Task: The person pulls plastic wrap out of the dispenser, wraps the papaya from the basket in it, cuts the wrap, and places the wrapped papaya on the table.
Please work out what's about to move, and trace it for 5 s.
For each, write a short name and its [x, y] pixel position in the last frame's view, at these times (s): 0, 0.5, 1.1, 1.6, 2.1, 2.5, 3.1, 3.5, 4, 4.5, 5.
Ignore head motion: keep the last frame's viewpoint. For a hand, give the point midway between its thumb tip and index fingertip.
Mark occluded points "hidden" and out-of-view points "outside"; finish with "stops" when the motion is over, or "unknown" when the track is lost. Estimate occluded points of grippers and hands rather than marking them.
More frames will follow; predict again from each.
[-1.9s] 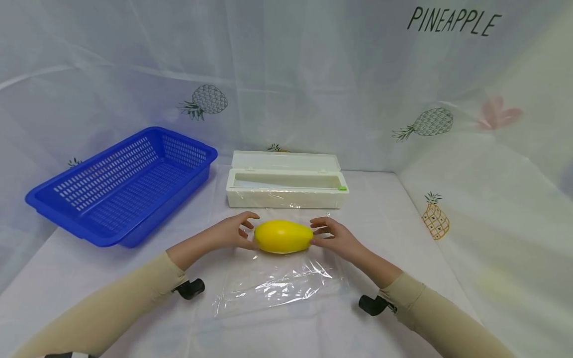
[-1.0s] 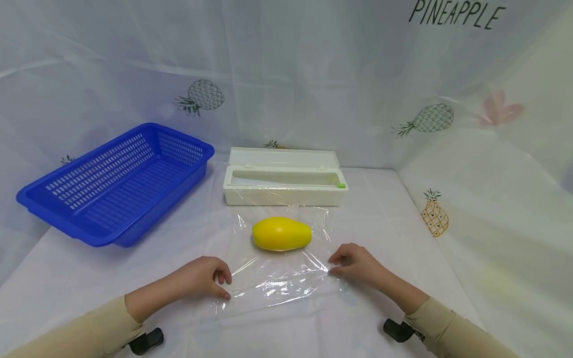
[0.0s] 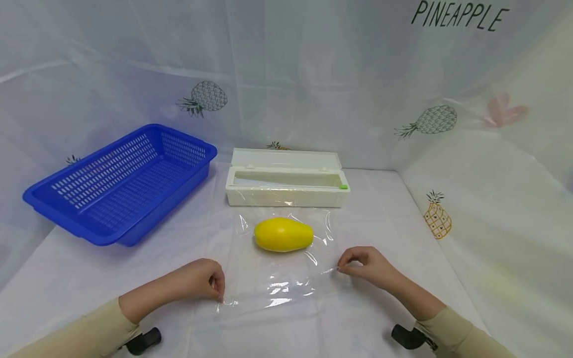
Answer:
clear plastic wrap sheet: [281, 261] [282, 258] [284, 248] [286, 234] [288, 225] [287, 221] [285, 220] [285, 224] [285, 225] stops
left hand: [219, 304] [216, 297] [217, 267] [230, 229] [236, 206] [239, 197] [241, 195] [244, 201] [242, 212] [244, 230] [247, 230]
right hand: [342, 274] [353, 277] [358, 261] [357, 233] [356, 216] [349, 205] [338, 202] [334, 208] [334, 219] [332, 229] [331, 234]

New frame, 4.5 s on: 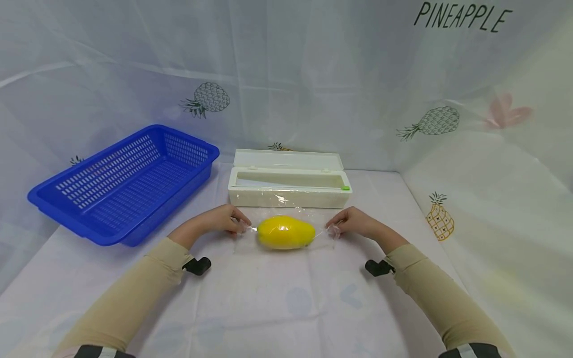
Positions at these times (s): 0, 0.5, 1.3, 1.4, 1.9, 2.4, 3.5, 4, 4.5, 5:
yellow papaya: [286, 232] [286, 231] [286, 234] [286, 234] [283, 232] [285, 230] [285, 223] [288, 220] [287, 213] [287, 212]
clear plastic wrap sheet: [286, 230] [287, 229] [286, 231] [286, 231] [283, 229] [285, 227] [285, 221] [288, 218] [287, 212] [287, 211]
left hand: [246, 230] [249, 231] [253, 212] [262, 218] [282, 233] [281, 229] [279, 223] [278, 221] [279, 214] [279, 214]
right hand: [334, 230] [333, 235] [320, 220] [310, 224] [286, 231] [291, 226] [294, 227] [296, 220] [296, 219] [296, 215]

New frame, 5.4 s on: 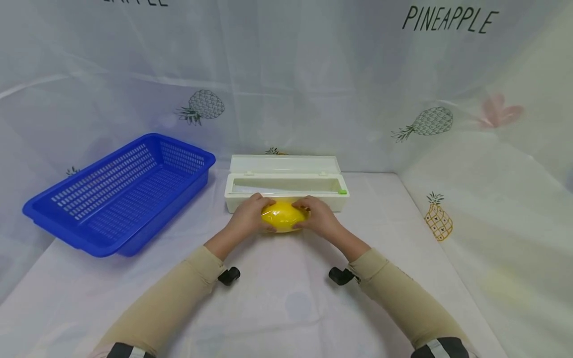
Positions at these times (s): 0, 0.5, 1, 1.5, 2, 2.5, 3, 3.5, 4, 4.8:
yellow papaya: [283, 216] [285, 215] [295, 214] stops
green slide cutter tab: [343, 192] [343, 192] [343, 192] [343, 192] [343, 192] [343, 192] [345, 193] [344, 193] [331, 192] [311, 192]
left hand: [276, 218] [280, 210] [291, 199] [316, 193] [333, 189] [346, 188] [348, 191] [346, 193] [332, 194] [311, 195]
right hand: [293, 218] [292, 218] [304, 210] [339, 196] stops

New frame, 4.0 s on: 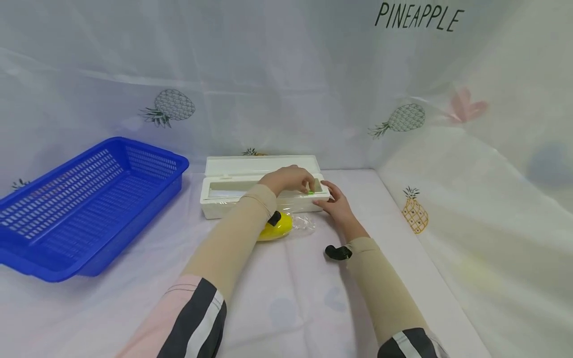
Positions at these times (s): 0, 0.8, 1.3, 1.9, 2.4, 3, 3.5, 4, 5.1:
green slide cutter tab: [311, 193] [290, 194] [276, 194] [263, 195] [240, 196] [220, 197] [206, 198] [206, 196] hidden
left hand: [312, 194] [291, 197] [276, 198] [261, 199] [238, 200] [219, 202] [203, 203] [205, 199] [257, 199]

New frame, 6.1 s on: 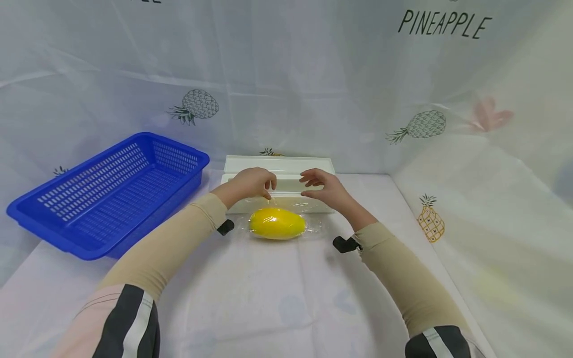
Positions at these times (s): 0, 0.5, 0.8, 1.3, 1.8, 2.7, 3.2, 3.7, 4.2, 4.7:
left hand: [272, 197] [271, 196] [271, 196] [270, 197] [270, 201] [266, 211] [267, 218] stops
right hand: [303, 185] [288, 198] [285, 200] [280, 212] [280, 211] [279, 214] [280, 215] [275, 217] [273, 220] [278, 224]

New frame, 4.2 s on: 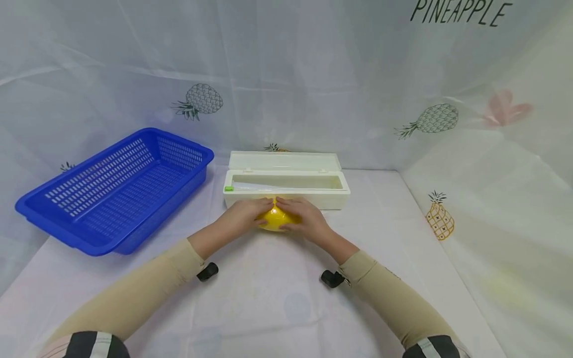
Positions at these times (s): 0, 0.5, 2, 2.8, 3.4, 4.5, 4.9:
yellow papaya: [277, 216] [277, 219] [289, 233] [285, 231] stops
clear plastic wrap sheet: [277, 216] [277, 219] [288, 244] stops
left hand: [270, 215] [273, 216] [289, 228] [285, 228] stops
right hand: [278, 217] [282, 221] [294, 234] [300, 234] [306, 271] [304, 271] [301, 274]

